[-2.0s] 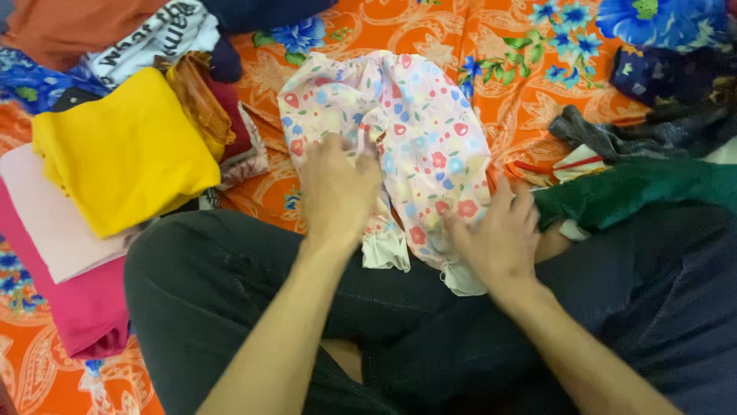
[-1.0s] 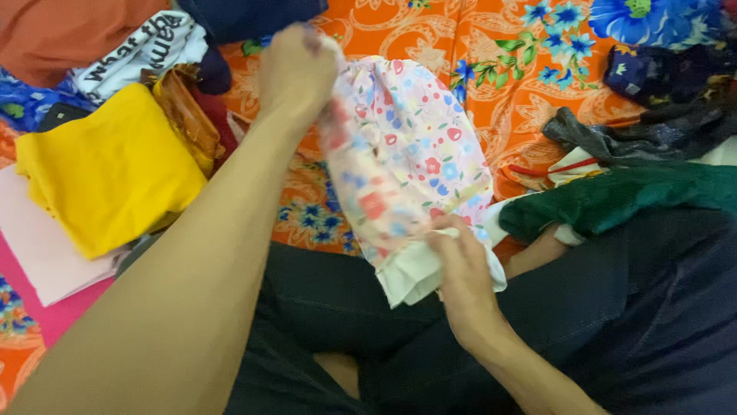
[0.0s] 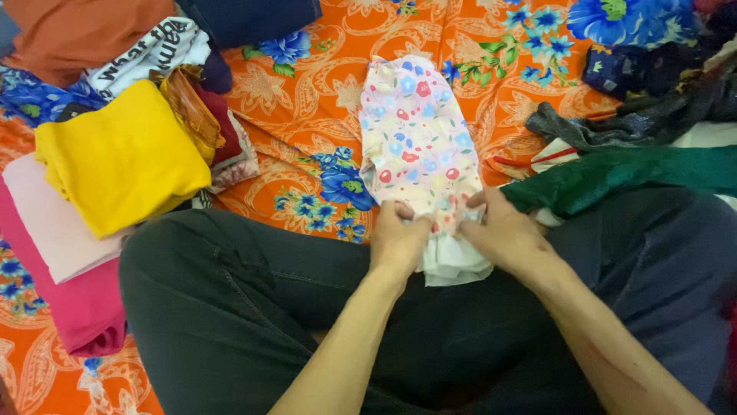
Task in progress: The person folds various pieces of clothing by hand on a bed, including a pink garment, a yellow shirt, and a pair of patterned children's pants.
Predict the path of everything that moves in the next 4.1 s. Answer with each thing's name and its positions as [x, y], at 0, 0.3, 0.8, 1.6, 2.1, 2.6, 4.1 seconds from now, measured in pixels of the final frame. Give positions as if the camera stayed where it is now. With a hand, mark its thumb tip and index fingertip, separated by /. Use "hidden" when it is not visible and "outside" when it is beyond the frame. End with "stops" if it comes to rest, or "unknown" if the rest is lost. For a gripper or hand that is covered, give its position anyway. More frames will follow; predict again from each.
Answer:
pink floral children's pants: [421, 164] [422, 178] [414, 203] [419, 212] [422, 209] [426, 213] [424, 237]
left hand: [431, 223]/[411, 219] [422, 221]/[397, 222] [432, 272]/[390, 251] [447, 324]/[435, 325] [473, 359]/[453, 273] [429, 302]/[429, 292] [407, 325]/[402, 309]
right hand: [466, 232]/[475, 213] [474, 243]/[477, 218] [466, 271]/[460, 243] [471, 325]/[448, 295] [484, 285]/[467, 278] [476, 310]/[462, 273] [444, 299]/[428, 288]

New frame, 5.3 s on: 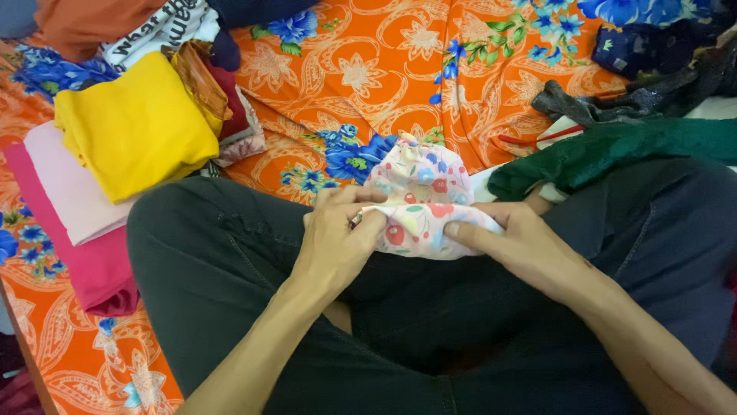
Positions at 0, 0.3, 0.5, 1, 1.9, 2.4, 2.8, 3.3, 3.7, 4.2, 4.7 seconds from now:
pink floral children's pants: [424, 207] [420, 203] [419, 205] [418, 207] [413, 206] [410, 208] [410, 198] [416, 183] [412, 180] [408, 180] [426, 166]
left hand: [382, 227]/[389, 240] [409, 214]/[400, 219] [394, 209]/[384, 213] [388, 211]/[363, 214] [373, 224]/[353, 182] [361, 275]/[382, 233] [374, 189]/[373, 190] [369, 161]/[367, 175] [376, 155]/[369, 164] [367, 160]/[350, 164] [378, 96]/[389, 155]
right hand: [452, 231]/[447, 241] [448, 203]/[444, 214] [438, 201]/[443, 208] [454, 219]/[459, 207] [403, 272]/[410, 228] [433, 271]/[417, 220] [444, 207]/[443, 223] [462, 178]/[469, 185] [438, 169]/[451, 125] [407, 224]/[400, 156] [424, 156]/[425, 157]

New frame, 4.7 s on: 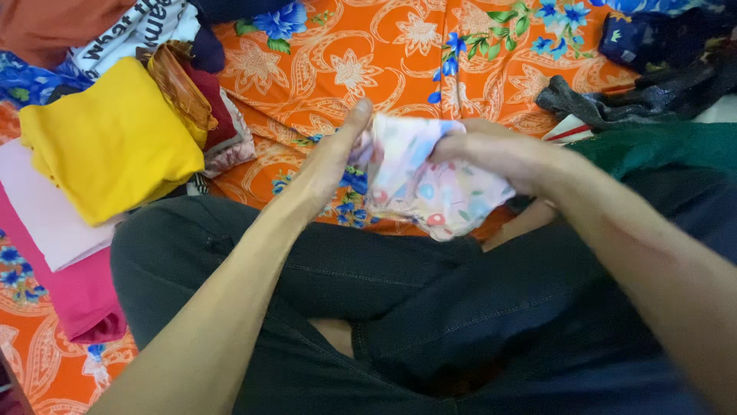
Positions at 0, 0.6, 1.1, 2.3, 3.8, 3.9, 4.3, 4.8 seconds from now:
pink floral children's pants: [428, 176] [411, 173] [404, 172] [417, 163] [404, 180] [405, 182] [417, 196] [397, 182]
left hand: [376, 108]/[389, 166] [387, 164]/[369, 177] [406, 189]/[361, 192] [382, 136]/[376, 148] [411, 216]/[370, 170] [408, 223]/[371, 169] [416, 203]/[361, 150] [382, 123]/[376, 172]
right hand: [427, 165]/[427, 163] [424, 160]/[436, 163] [422, 234]/[424, 191] [464, 157]/[453, 143] [418, 184]/[419, 161] [420, 170]/[426, 157] [412, 197]/[424, 199] [394, 164]/[392, 174]

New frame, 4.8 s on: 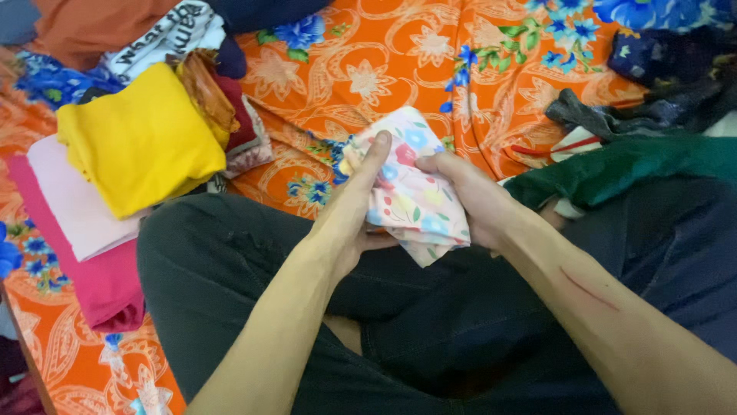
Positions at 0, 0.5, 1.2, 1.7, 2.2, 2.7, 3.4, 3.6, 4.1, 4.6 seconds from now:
pink floral children's pants: [409, 187] [270, 138] [139, 95] [136, 113] stops
dark glittery BLING shirt: [654, 111] [654, 111] [654, 111] [654, 111] [654, 111] outside [705, 101] [521, 171] [465, 221] [437, 193]
left hand: [399, 128]/[389, 176] [220, 104]/[206, 104] [138, 120]/[99, 88] [265, 111]/[248, 100] [533, 160]/[536, 139] [674, 145]/[665, 128] [531, 97]/[510, 145] [482, 158]/[469, 160] [422, 216]/[417, 226] [337, 102]/[380, 110]
right hand: [406, 169]/[404, 179] [281, 113]/[274, 128] [174, 125]/[186, 114] [300, 137]/[298, 128] [527, 137]/[524, 122] [672, 81]/[687, 96] [524, 176]/[524, 176] [423, 242]/[413, 263] [495, 150]/[477, 158] [582, 83]/[522, 75]

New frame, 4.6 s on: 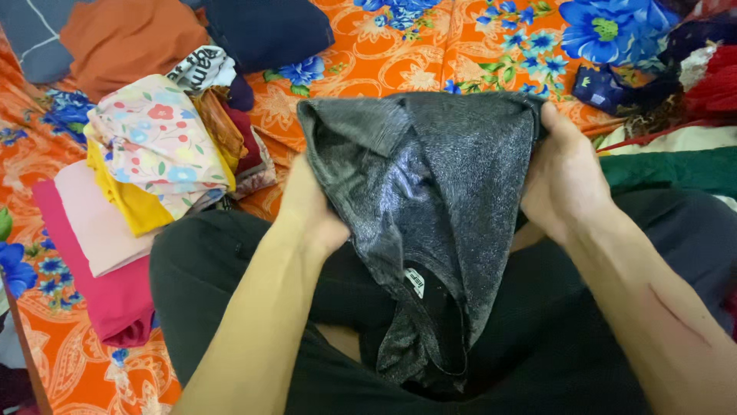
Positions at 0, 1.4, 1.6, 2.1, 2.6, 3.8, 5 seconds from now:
dark glittery BLING shirt: [426, 202] [408, 112] [403, 117] [400, 112] [402, 117] [410, 124] [426, 141]
left hand: [337, 125]/[375, 131] [257, 64]/[250, 56] [307, 134]/[275, 132] [380, 243]/[388, 214] [413, 229]/[403, 223] [454, 216]/[435, 235] [427, 255]/[433, 237]
right hand: [542, 105]/[495, 101] [568, 37]/[565, 19] [472, 141]/[481, 135] [418, 218]/[418, 208] [448, 200]/[461, 203] [472, 192]/[453, 208] [559, 187]/[535, 180]

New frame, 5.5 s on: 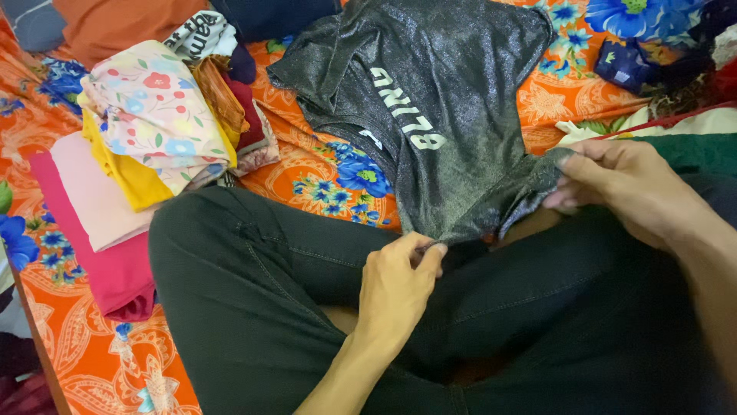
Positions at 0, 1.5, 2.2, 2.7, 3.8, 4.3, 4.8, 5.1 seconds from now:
dark glittery BLING shirt: [432, 113] [437, 122] [435, 121] [434, 110] [420, 119] [419, 118] [419, 129] [424, 130]
left hand: [441, 253]/[439, 272] [443, 269]/[448, 299] [473, 288]/[453, 298] [371, 184]/[365, 185] [327, 113]/[315, 121] [326, 128]/[326, 133] [314, 103]/[311, 109] [313, 115]/[311, 114]
right hand: [562, 165]/[563, 185] [514, 145]/[531, 154] [493, 221]/[507, 196] [391, 211]/[408, 191] [373, 218]/[385, 199] [323, 165]/[334, 151] [311, 198]/[322, 209] [336, 99]/[342, 114]

